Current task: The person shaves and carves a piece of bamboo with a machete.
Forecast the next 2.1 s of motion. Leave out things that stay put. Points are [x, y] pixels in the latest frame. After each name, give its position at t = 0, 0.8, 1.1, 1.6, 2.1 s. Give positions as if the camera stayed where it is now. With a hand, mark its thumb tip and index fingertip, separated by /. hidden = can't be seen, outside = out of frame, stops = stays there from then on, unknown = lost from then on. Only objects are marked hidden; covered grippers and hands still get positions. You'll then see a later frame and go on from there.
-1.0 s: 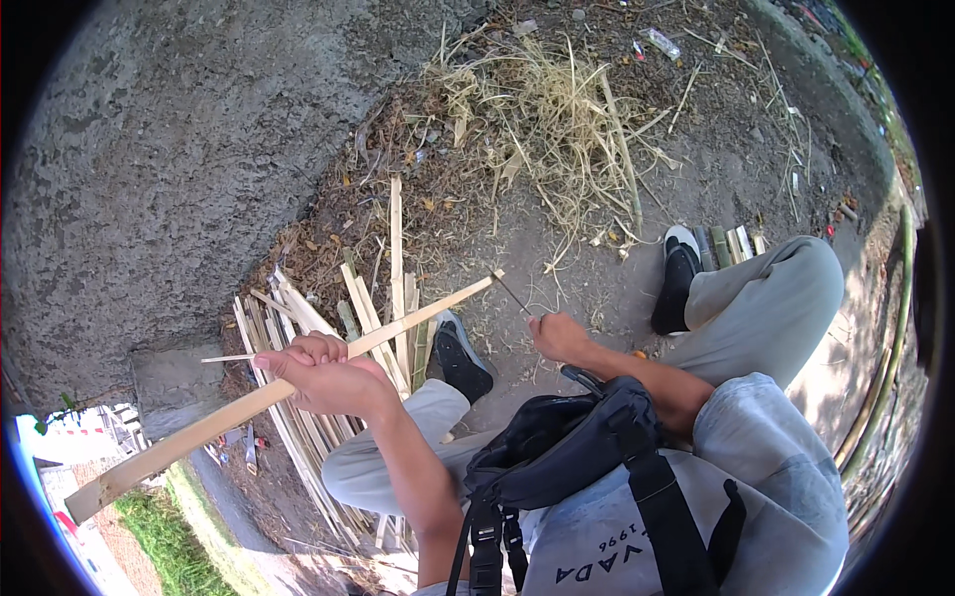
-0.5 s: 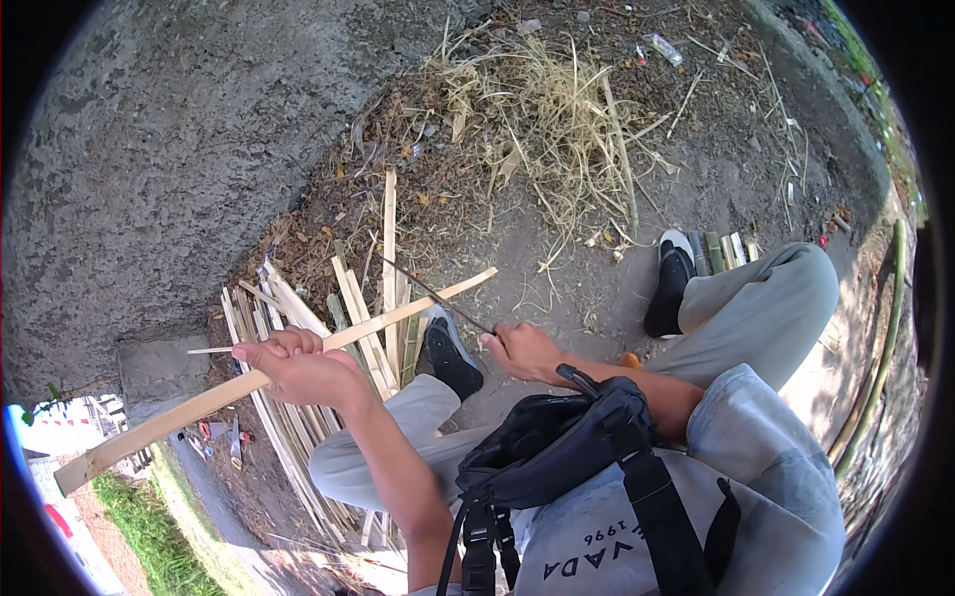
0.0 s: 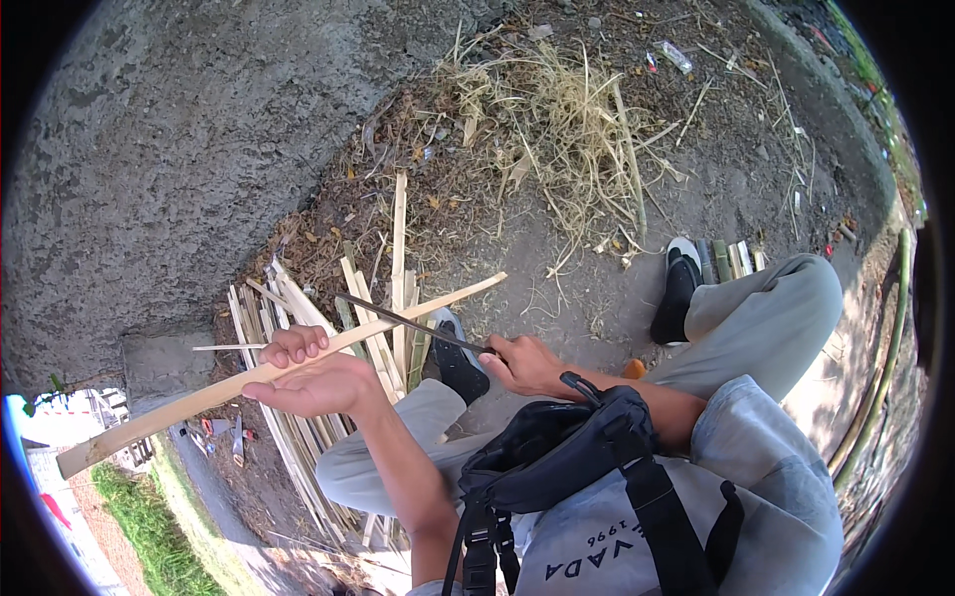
dark-bladed machete: [425, 329] [459, 310] [435, 326] [525, 299] [459, 308]
left hand: [238, 394]/[288, 364] [253, 395]/[302, 353] [247, 401]/[295, 363] [246, 395]/[295, 359] [259, 400]/[307, 357]
right hand: [483, 353]/[493, 351] [500, 334]/[511, 344] [494, 351]/[505, 352] [525, 324]/[539, 334] [493, 339]/[504, 348]

